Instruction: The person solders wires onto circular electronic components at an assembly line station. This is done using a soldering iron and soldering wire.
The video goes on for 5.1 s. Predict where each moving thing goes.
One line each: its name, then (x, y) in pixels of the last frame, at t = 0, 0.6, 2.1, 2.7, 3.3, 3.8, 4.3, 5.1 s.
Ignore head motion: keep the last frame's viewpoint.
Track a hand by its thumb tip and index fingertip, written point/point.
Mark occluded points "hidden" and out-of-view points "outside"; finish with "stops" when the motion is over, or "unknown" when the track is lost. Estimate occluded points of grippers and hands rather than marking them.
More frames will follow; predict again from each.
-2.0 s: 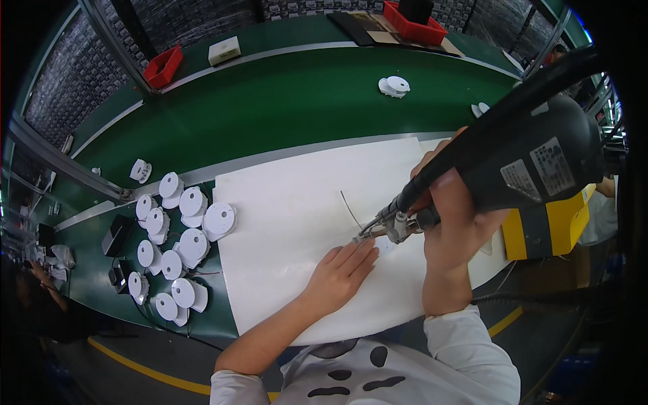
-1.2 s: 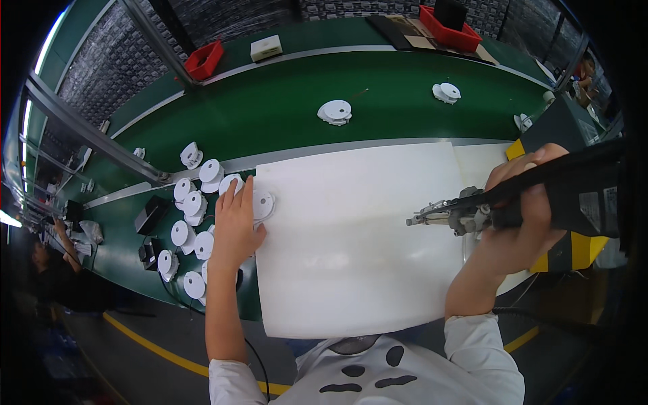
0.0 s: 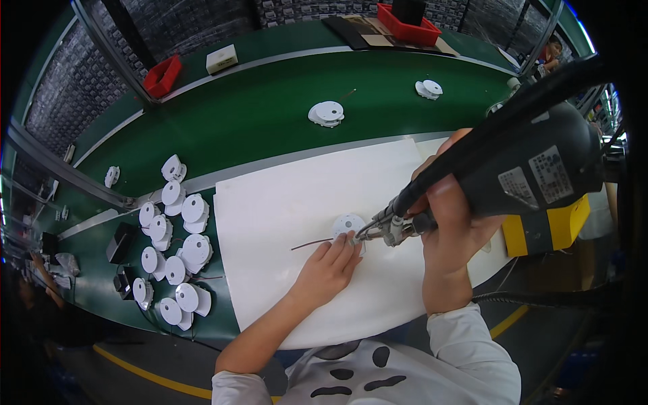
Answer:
black handheld power tool with feed hose: (491, 182) (487, 189) (487, 196) (532, 206) (531, 198) (507, 184) (484, 180) (510, 200)
white round component with wire: (349, 229) (351, 230) (366, 244) (391, 95) stops
white round component with wire: (174, 168) (174, 168) (174, 168) (236, 154) (354, 237) (366, 238) (356, 234) (360, 248)
left hand: (355, 261)/(355, 244) (356, 264)/(361, 249) (356, 266)/(365, 249) (224, 158)/(233, 134) (314, 238)/(308, 219) (356, 262)/(355, 245) (356, 263)/(356, 245) (358, 270)/(360, 253)
right hand: (430, 175)/(455, 138) (452, 177)/(459, 144) (468, 176)/(481, 143) (509, 180)/(518, 151) (483, 179)/(504, 146) (448, 182)/(476, 130) (410, 184)/(436, 148) (475, 176)/(485, 145)

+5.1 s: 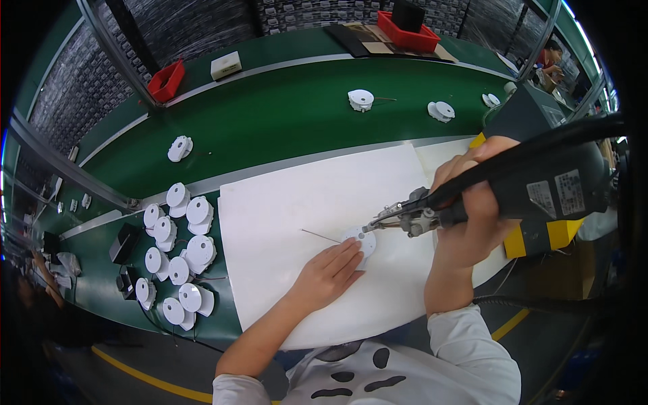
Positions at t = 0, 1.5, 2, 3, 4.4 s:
black handheld power tool with feed hose: (501, 194) (503, 203) (473, 190) (465, 186) (496, 192)
left hand: (359, 271)/(361, 254) (355, 272)/(369, 260) (354, 274)/(370, 256) (353, 275)/(370, 257) (348, 257)/(361, 236)
right hand: (466, 172)/(476, 144) (473, 176)/(484, 148) (425, 176)/(442, 143) (422, 178)/(435, 140) (468, 174)/(479, 141)

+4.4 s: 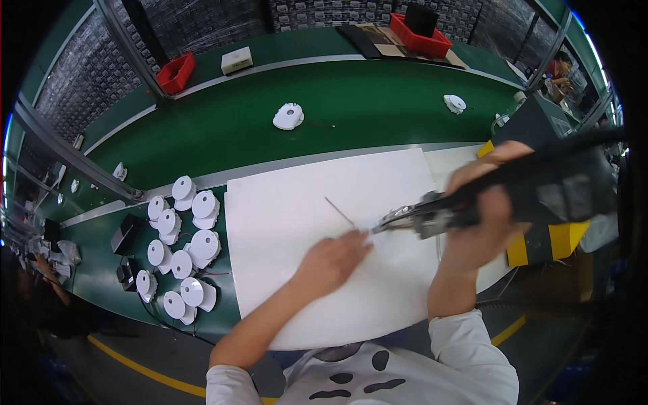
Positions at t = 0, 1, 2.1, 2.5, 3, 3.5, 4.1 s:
black handheld power tool with feed hose: (511, 199) (538, 199) (497, 181) (502, 188) (509, 199) (502, 190) (524, 206)
white round component with wire: (374, 233) (379, 139) stops
white round component with wire: (289, 115) (289, 115) (365, 225) (371, 228) (387, 242) (389, 246) (296, 118)
left hand: (357, 257)/(371, 237) (314, 233)/(312, 229) (363, 257)/(368, 243) (364, 260)/(372, 243) (361, 270)/(379, 253) (364, 270)/(382, 256) (268, 222)/(234, 187)
right hand: (488, 181)/(498, 151) (509, 179)/(522, 143) (444, 174)/(466, 135) (462, 173)/(478, 144) (468, 178)/(481, 150) (452, 173)/(473, 142) (522, 177)/(535, 146)

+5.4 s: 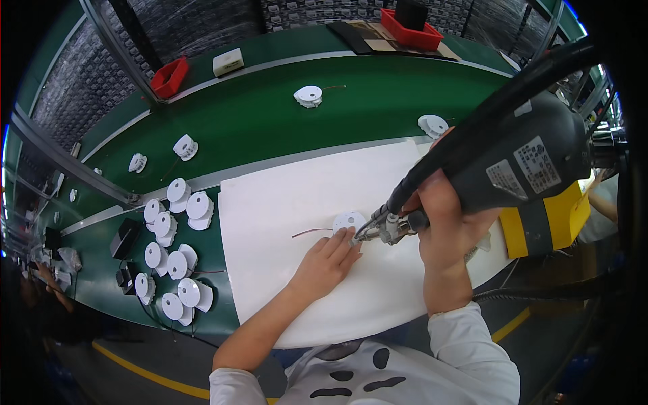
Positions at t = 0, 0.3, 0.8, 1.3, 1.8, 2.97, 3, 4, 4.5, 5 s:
black handheld power tool with feed hose: (481, 172) (478, 169) (496, 185) (474, 173) (467, 172) (522, 182) (523, 183) (473, 178) (465, 179) (455, 173)
white round component with wire: (349, 225) (349, 224) (366, 236) (376, 239) (373, 239) (326, 84) stops
white round component with wire: (185, 147) (185, 147) (185, 147) (185, 147) (185, 147) (295, 161) (312, 174) (351, 228) (346, 226) (345, 227)
left hand: (355, 258)/(357, 244) (356, 255)/(360, 239) (359, 264)/(366, 249) (357, 267)/(372, 251) (354, 268)/(372, 250) (273, 159)/(270, 157) (284, 173)/(282, 172) (359, 261)/(360, 246) stops
right hand: (424, 173)/(449, 131) (423, 168)/(448, 126) (452, 160)/(464, 139) (427, 162)/(444, 134) (426, 160)/(436, 134) (502, 157)/(506, 140) (502, 157)/(506, 140) (411, 172)/(443, 143) (419, 168)/(436, 143) (413, 167)/(431, 142)

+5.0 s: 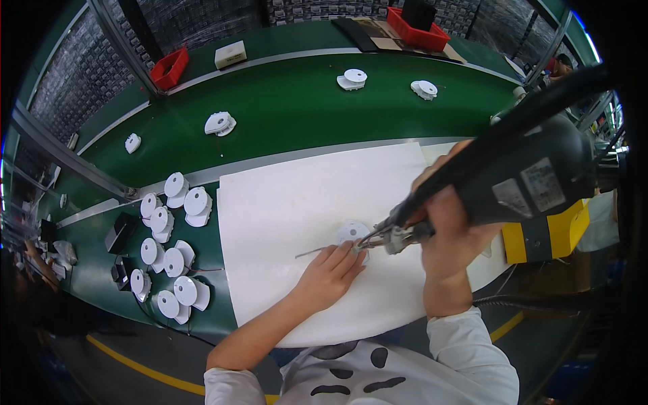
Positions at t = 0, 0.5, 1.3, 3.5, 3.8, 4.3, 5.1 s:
black handheld power tool with feed hose: (484, 190) (507, 193) (473, 184) (494, 179) (496, 180) (503, 179) (493, 196)
white round component with wire: (353, 236) (375, 241) (367, 241) (469, 110) stops
white round component with wire: (220, 124) (220, 124) (220, 124) (366, 229) (364, 226) (373, 235) (374, 243)
right hand: (438, 180)/(459, 152) (479, 172)/(489, 141) (421, 178)/(452, 141) (431, 174)/(458, 146) (445, 172)/(470, 143) (466, 166)/(481, 140) (440, 185)/(463, 151)

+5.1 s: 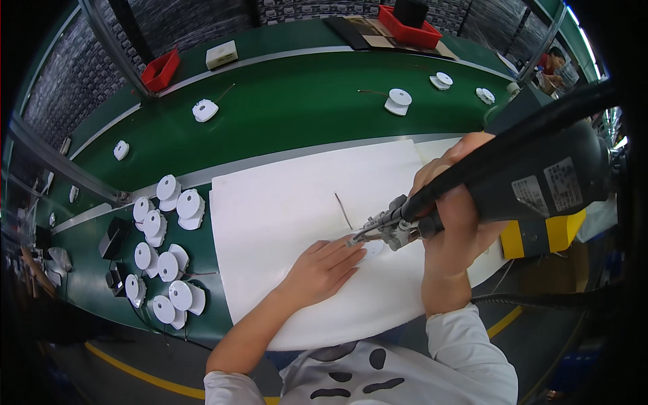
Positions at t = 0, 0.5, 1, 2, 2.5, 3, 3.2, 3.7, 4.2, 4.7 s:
black handheld power tool with feed hose: (491, 190) (466, 179) (538, 195) (506, 181) (497, 175) (483, 169) (470, 169) (512, 193) (485, 185) (482, 180)
white round component with wire: (369, 244) (362, 242) (363, 98) stops
white round component with wire: (205, 110) (205, 110) (205, 110) (343, 252) (359, 233) (344, 228) (346, 229) (377, 243) (364, 242) (359, 240)
left hand: (354, 268)/(364, 251) (349, 271)/(359, 255) (256, 120)/(242, 105) (307, 265)/(298, 241) (353, 259)/(354, 243) (353, 257)/(356, 242) (351, 259)/(354, 243) (355, 268)/(365, 255) stops
right hand: (436, 181)/(459, 145) (399, 178)/(423, 151) (522, 168)/(525, 149) (456, 170)/(472, 142) (433, 170)/(454, 141) (414, 175)/(437, 148) (414, 172)/(428, 143) (476, 172)/(489, 139) (441, 168)/(459, 135) (436, 162)/(451, 134)

